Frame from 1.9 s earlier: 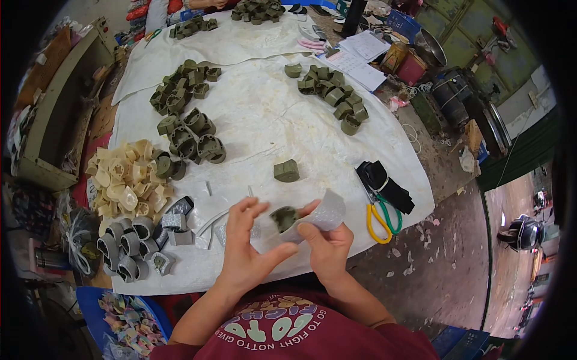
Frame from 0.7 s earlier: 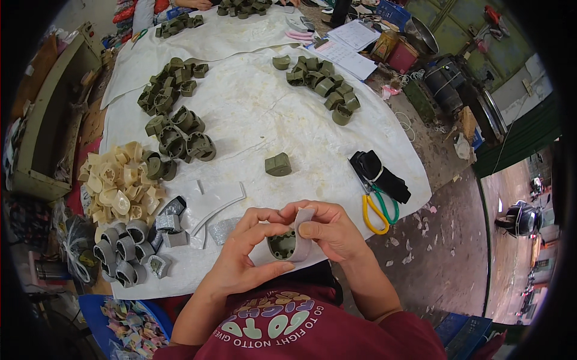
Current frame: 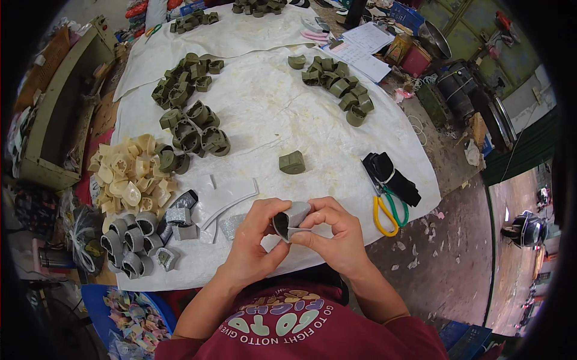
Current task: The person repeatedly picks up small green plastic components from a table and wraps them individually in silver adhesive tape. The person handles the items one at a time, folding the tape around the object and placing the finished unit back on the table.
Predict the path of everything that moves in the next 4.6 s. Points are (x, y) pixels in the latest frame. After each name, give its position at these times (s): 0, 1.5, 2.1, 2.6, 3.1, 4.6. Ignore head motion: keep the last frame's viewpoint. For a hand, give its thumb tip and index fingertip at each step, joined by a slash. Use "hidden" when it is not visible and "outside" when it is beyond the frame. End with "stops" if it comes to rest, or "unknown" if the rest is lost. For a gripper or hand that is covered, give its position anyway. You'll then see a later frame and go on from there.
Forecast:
green plastic heel block: (287, 223) (295, 210) (301, 217) (310, 218) (289, 218) (281, 195)
silver glitter tape strip: (297, 218) (300, 202) (301, 207) (311, 210) (295, 215) (281, 194)
left hand: (285, 240)/(289, 205) (301, 225)/(295, 194) (293, 236)/(300, 194) (302, 240)/(307, 191) (289, 239)/(289, 201) (276, 211)/(281, 182)
right hand: (294, 241)/(302, 228) (355, 234)/(353, 230) (363, 253)/(361, 247) (323, 244)/(329, 228) (300, 232)/(306, 226) (296, 194)/(286, 175)

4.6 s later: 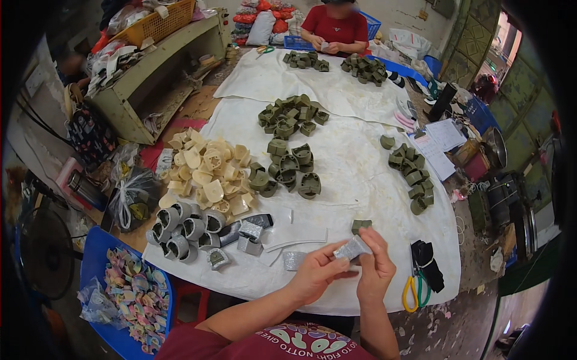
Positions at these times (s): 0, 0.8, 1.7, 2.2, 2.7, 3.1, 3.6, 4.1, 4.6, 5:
green plastic heel block: (352, 250) (346, 256) (336, 253) (340, 249) (337, 260) (329, 267) (329, 251) (342, 255) (339, 266) (338, 261)
silver glitter tape strip: (352, 249) (341, 256) (334, 252) (336, 250) (325, 259) (321, 274) (328, 250) (335, 254) (336, 275) (337, 267)
left hand: (345, 260)/(352, 240) (344, 275)/(354, 238) (341, 271)/(336, 221) (343, 264)/(338, 220) (316, 262)/(320, 211) (312, 257)/(322, 215) (333, 257)/(327, 224) (344, 279)/(344, 234) (329, 266)/(333, 227) (327, 258)/(322, 219)
right hand: (363, 253)/(362, 236) (348, 253)/(345, 236) (348, 243)/(335, 231) (362, 238)/(342, 227) (348, 248)/(326, 244) (340, 255)/(323, 257) (326, 259)/(332, 235) (356, 249)/(346, 233) (318, 289)/(324, 247) (327, 273)/(334, 239)

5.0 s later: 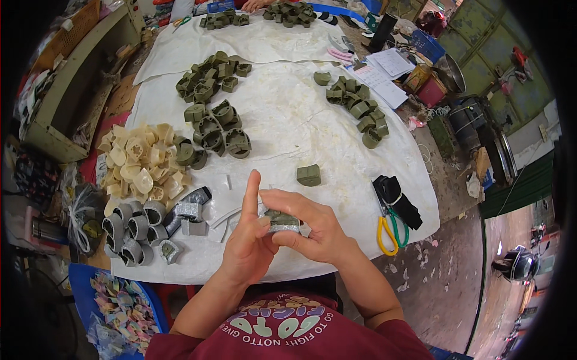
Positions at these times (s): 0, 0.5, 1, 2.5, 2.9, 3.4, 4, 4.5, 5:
green plastic heel block: (282, 221) (276, 219) (271, 213) hidden hidden hidden hidden hidden hidden
silver glitter tape strip: (283, 229) (268, 220) (272, 208) hidden hidden hidden hidden hidden hidden
stack of curved silver strips: (225, 216) (225, 216) (225, 216) (225, 216) (225, 216) (225, 216) (225, 216) (258, 210) (250, 202)
silver strip marked 38: (247, 229) (247, 229) (247, 229) (247, 229) (250, 224) (299, 230) hidden hidden hidden
left hand: (265, 222)/(255, 177) (258, 217)/(253, 172) (258, 200)/(268, 181) (204, 240)/(201, 227) (241, 261)/(250, 266) (259, 214)/(280, 212) (240, 201)/(242, 180) (248, 209)/(246, 191) (243, 205)/(240, 182)
right hand: (274, 238)/(268, 198) (286, 204)/(266, 196) (278, 214)/(268, 194) (273, 240)/(269, 225) (261, 237)/(256, 233) (320, 241)/(319, 226) (305, 226)/(305, 211) (297, 217)/(298, 210) (285, 216)/(283, 211)

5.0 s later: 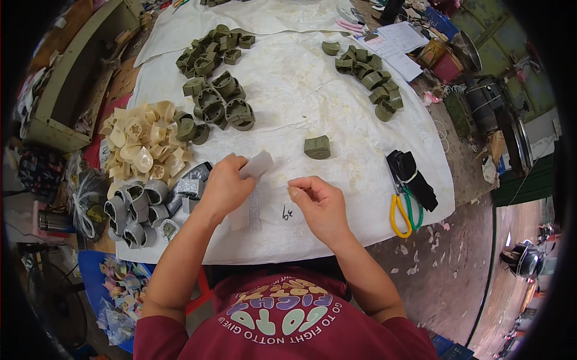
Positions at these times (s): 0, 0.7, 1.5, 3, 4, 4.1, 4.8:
stack of curved silver strips: (252, 175) (264, 170) (281, 187) (286, 194) (282, 204) (288, 219) (274, 214)
left hand: (247, 180)/(245, 156) (262, 191)/(264, 155) (276, 212)/(277, 168) (274, 218)/(272, 175) (287, 206)/(295, 187) (285, 206)/(293, 187) (262, 200)/(253, 180)
right hand: (291, 191)/(290, 186) (266, 177)/(268, 181) (289, 191)/(284, 197) (287, 202)/(286, 209) (294, 206)/(295, 212) (297, 209)/(297, 212) (375, 234)/(372, 237)

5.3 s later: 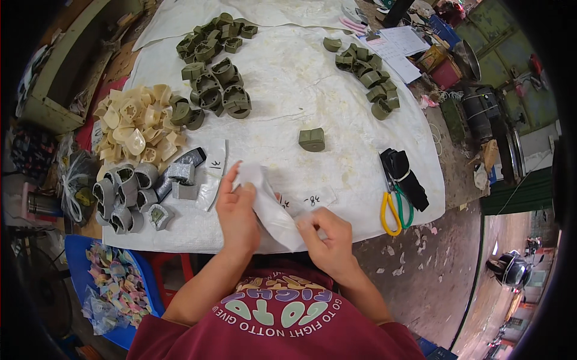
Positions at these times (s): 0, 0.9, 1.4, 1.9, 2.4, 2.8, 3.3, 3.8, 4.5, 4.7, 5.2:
green plastic heel block: (312, 139) (312, 139) (312, 139) (336, 156) (265, 174) (268, 179) (271, 176) (275, 175) (299, 189) (291, 189) (297, 199)
silver glitter tape strip: hidden hidden (346, 208) (399, 188) (294, 199) (287, 198) (290, 193) (309, 159) (333, 180) (339, 186) (331, 179)
stack of curved silver strips: (269, 205) (238, 189) (229, 171) stops
left hand: (254, 188)/(243, 163) (225, 196)/(222, 177) (287, 229)/(310, 211) (331, 166)/(336, 146) (251, 169)/(261, 152) (254, 177)/(264, 157) (261, 179)/(263, 151) (280, 193)/(237, 134) (303, 220)/(284, 159) (302, 215)/(275, 168) (296, 223)/(292, 175)
right hand: (303, 223)/(305, 226) (328, 263)/(323, 263) (353, 201)/(341, 193) (400, 199)/(400, 187) (299, 198)/(292, 176) (294, 195)/(290, 156) (297, 191)/(295, 152) (306, 218)/(303, 193) (325, 189)/(320, 176) (316, 189)/(324, 168) (320, 195)/(317, 176)

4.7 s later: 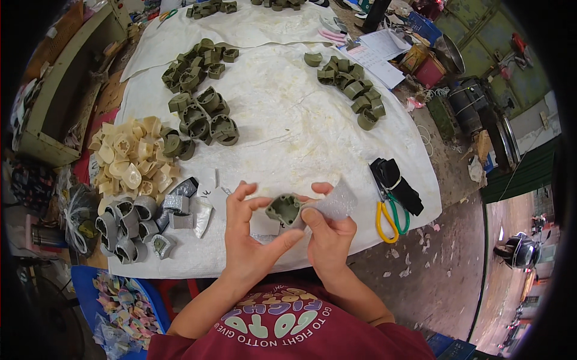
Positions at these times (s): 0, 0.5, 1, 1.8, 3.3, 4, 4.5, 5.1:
green plastic heel block: (284, 211) (291, 220) (282, 230) (282, 227) (289, 228) (284, 203) (290, 210) (280, 215)
silver glitter tape strip: (330, 205) (322, 198) (310, 212) (294, 223) (287, 229) (275, 214) (285, 213) (279, 215)
left hand: (296, 236)/(267, 193) (291, 244)/(283, 200) (291, 253)/(285, 221) (285, 250)/(287, 208) (279, 236)/(287, 208) (284, 217)/(274, 185) (293, 230)/(289, 186) (288, 235)/(264, 174)
right hand: (308, 210)/(314, 188) (312, 215)/(308, 197) (303, 216)/(299, 197) (293, 240)/(296, 227) (292, 230)/(287, 206) (287, 204)/(279, 184) (313, 179)/(279, 183) (288, 194)/(270, 191)

